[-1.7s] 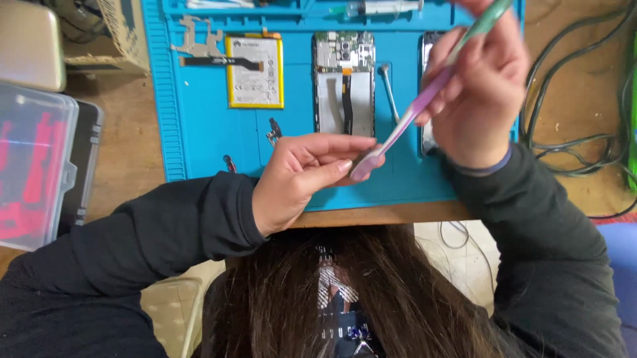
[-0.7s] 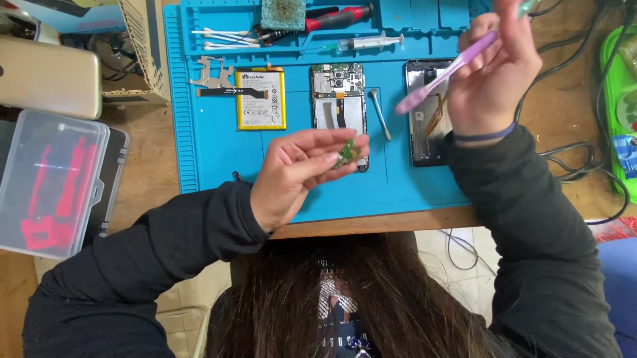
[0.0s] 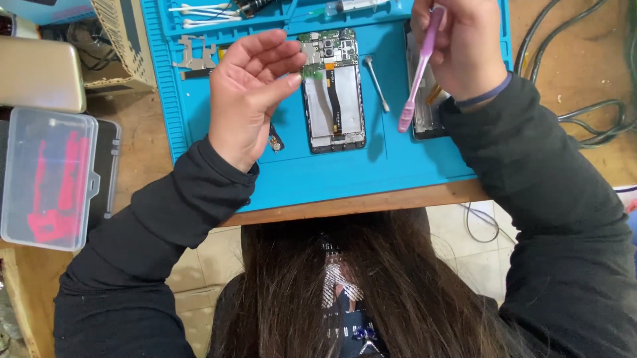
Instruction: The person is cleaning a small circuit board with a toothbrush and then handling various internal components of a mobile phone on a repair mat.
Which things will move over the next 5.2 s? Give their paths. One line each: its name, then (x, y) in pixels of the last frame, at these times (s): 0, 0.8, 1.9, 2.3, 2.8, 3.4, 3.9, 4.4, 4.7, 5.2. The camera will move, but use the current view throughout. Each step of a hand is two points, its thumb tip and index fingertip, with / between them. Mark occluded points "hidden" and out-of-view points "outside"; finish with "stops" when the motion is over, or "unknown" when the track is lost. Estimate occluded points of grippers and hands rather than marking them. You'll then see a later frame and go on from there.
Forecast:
purple, white and green toothbrush: (426, 52) (402, 77) (395, 88) (394, 95) (394, 93) (395, 94) (396, 96) (395, 94) (400, 90) (398, 80)
small green circuit board: (310, 74) (325, 95) (281, 81) (275, 74) hidden hidden hidden hidden (195, 110) (195, 110)
black phone loudspeaker module: (230, 191) (230, 191) (230, 191) (230, 191) (230, 191) (230, 191) (230, 186) (253, 178) stops
left hand: (300, 78)/(282, 37) (318, 96)/(308, 61) (282, 89)/(283, 51) (261, 72)/(283, 59) (202, 80)/(223, 80) (214, 146)/(213, 115) (241, 167)/(229, 156) (267, 169)/(215, 143) (274, 168)/(237, 158) (292, 165)/(251, 157)
right hand: outside/(429, 24) (382, 43)/(415, 54) (388, 58)/outside (383, 61)/(387, 6) (379, 61)/(385, 11) (387, 58)/(385, 20) (393, 50)/(385, 21) (380, 63)/(386, 7) (394, 55)/outside (397, 38)/outside

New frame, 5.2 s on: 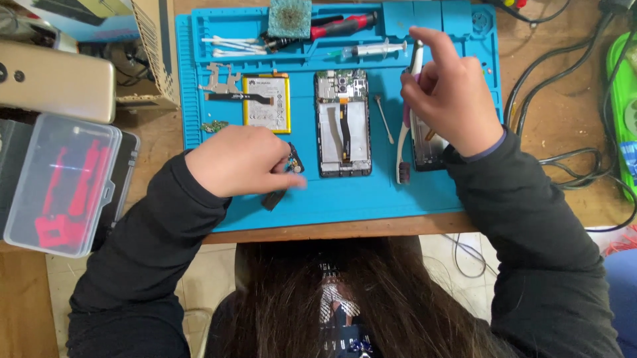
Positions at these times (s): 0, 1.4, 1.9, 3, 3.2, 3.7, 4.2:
purple, white and green toothbrush: (406, 114) (450, 117) (406, 117) (403, 121) (420, 111) (404, 121) (417, 115)
black phone loudspeaker module: (275, 196) (370, 150) (365, 159) (359, 169) (358, 168) (357, 170) (355, 160)
left hand: (303, 184)/(265, 175) (361, 115)/(404, 137) (373, 144)/(404, 142) (370, 152)/(409, 154) (366, 149)/(406, 152) (367, 154)/(406, 156) (362, 147)/(398, 142)
right hand: (407, 79)/(413, 33) (511, 44)/(475, 93) (419, 75)/(423, 95) (419, 71)/(410, 85) (435, 54)/(425, 78) (418, 73)/(416, 88) (439, 56)/(434, 78)

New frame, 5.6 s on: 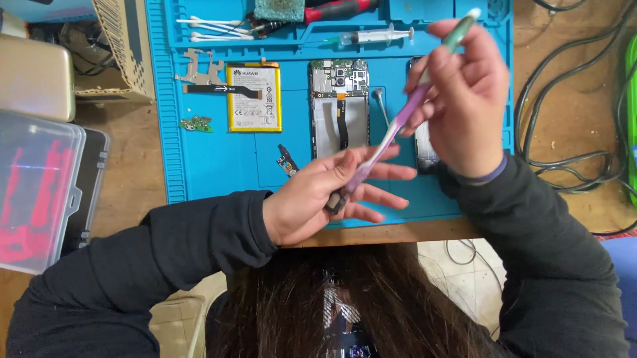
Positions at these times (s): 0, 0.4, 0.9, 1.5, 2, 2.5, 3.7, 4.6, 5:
purple, white and green toothbrush: (410, 105) (407, 99) (422, 98) (382, 139) (397, 121) (378, 136) (483, 91) (460, 94) (455, 90)
black phone loudspeaker module: (339, 197) (332, 184) (334, 183) (328, 180) (332, 189) (332, 186) (356, 160) (363, 185) (365, 174)
left hand: (360, 151)/(400, 149) (324, 122)/(392, 141) (316, 116)/(387, 137) (317, 114)/(381, 142) (346, 136)/(392, 174) (350, 144)/(387, 165) (363, 164)/(373, 156) (369, 174)/(381, 175) (364, 165)/(379, 163)
right hand: (437, 52)/(430, 36) (437, 52)/(438, 39) (472, 43)/(468, 32) (400, 101)/(401, 78) (417, 70)/(416, 52) (393, 96)/(391, 71) (563, 26)/(537, 3) (518, 32)/(498, 20) (520, 31)/(498, 9)

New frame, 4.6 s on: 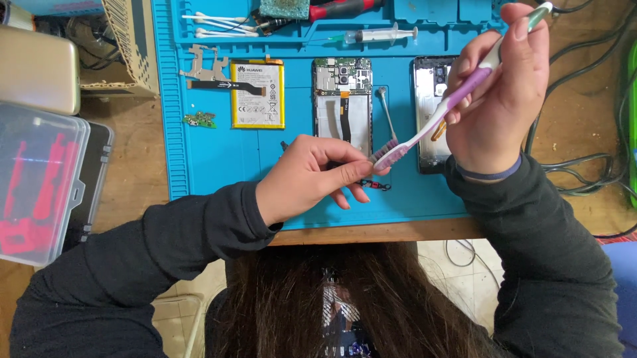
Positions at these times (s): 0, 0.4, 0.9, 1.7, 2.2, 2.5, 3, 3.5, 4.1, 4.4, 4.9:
purple, white and green toothbrush: (462, 92) (457, 87) (466, 57) (432, 79) (428, 84) (447, 81) (437, 85) (453, 82) (457, 81) (455, 78) (446, 76)
black phone loudspeaker module: (364, 182) (366, 171) (362, 163) (361, 163) (365, 177) (365, 175) (365, 178) (365, 181) (366, 179) (363, 156) (356, 149)
left hand: (371, 171)/(383, 172) (365, 162)/(380, 160) (362, 158)/(376, 146) (355, 150)/(371, 142) (362, 166)/(370, 161) (361, 162)/(372, 155) (362, 167)/(372, 163) (362, 169)/(372, 163) (363, 168)/(375, 160) (365, 168)/(377, 144) (357, 160)/(366, 134)
right hand: (520, 30)/(500, 18) (523, 29)/(500, 7) (496, 50)/(499, 32) (441, 62)/(441, 15) (435, 66)/(429, 21) (465, 59)/(464, 16) (445, 75)/(443, 28) (462, 68)/(463, 22) (469, 65)/(470, 17) (476, 56)/(475, 18) (466, 54)/(465, 28)

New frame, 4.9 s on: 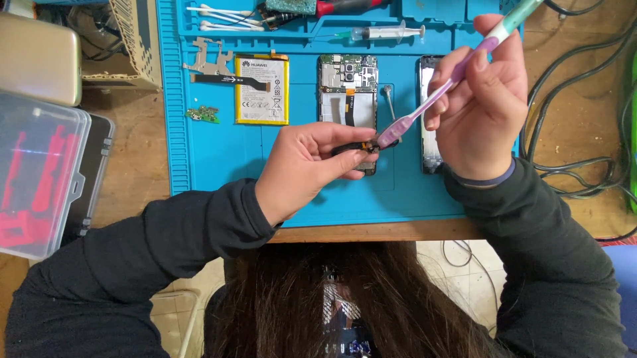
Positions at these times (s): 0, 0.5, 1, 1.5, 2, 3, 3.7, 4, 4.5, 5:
purple, white and green toothbrush: (456, 76) (518, 61) (410, 134) (411, 148) (405, 155) (460, 115) (450, 158) (447, 160) (429, 112) (421, 113)
black phone loudspeaker module: (362, 147) (360, 140) (358, 149) (359, 138) (346, 181) (340, 152) (341, 145) (343, 147) (340, 154) (326, 145)
left hand: (363, 159)/(373, 133) (361, 152)/(370, 118) (352, 135)/(362, 122) (340, 124)/(357, 102) (299, 92)/(397, 141) (279, 84)/(383, 111) (253, 83)/(381, 89) (255, 87)/(382, 92) (257, 95)/(383, 94) (256, 92)/(381, 97)
right hand: (478, 54)/(476, 28) (550, 39)/(545, 30) (379, 147)/(377, 124) (373, 144)/(380, 135) (402, 181)/(365, 174) (500, 148)/(479, 103) (451, 134)/(442, 133) (455, 137)/(440, 131) (455, 101)/(457, 80) (441, 86)/(449, 67)

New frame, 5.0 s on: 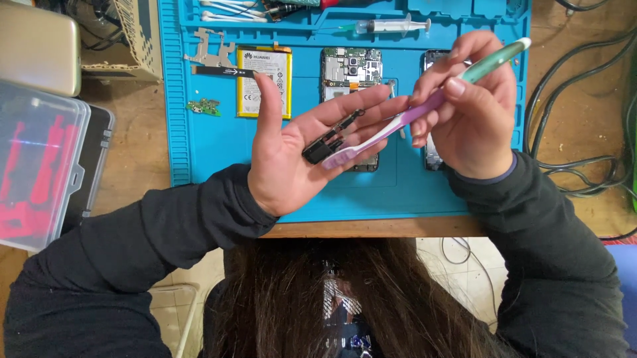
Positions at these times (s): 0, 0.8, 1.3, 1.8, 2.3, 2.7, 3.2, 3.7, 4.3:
purple, white and green toothbrush: (426, 107) (476, 135) (410, 105) (432, 91) (435, 92) (451, 103) (415, 105) (431, 87) (421, 93)
black phone loudspeaker module: (329, 139) (328, 139) (332, 141) (339, 149) (339, 149) (340, 154) (336, 152) stops
left hand: (259, 84)/(386, 90) (289, 83)/(383, 84) (357, 119)/(385, 118) (360, 118)/(395, 127) (361, 116)/(397, 129) (363, 122)/(396, 137) (358, 117)/(393, 132) (353, 116)/(391, 127) (351, 117)/(392, 123)
right hand: (447, 80)/(455, 61) (503, 92)/(491, 84) (438, 78)/(436, 61) (472, 55)/(476, 16) (475, 64)/(482, 7) (500, 69)/(511, 13) (449, 77)/(449, 45) (477, 53)/(474, 17) (459, 61)/(460, 19)

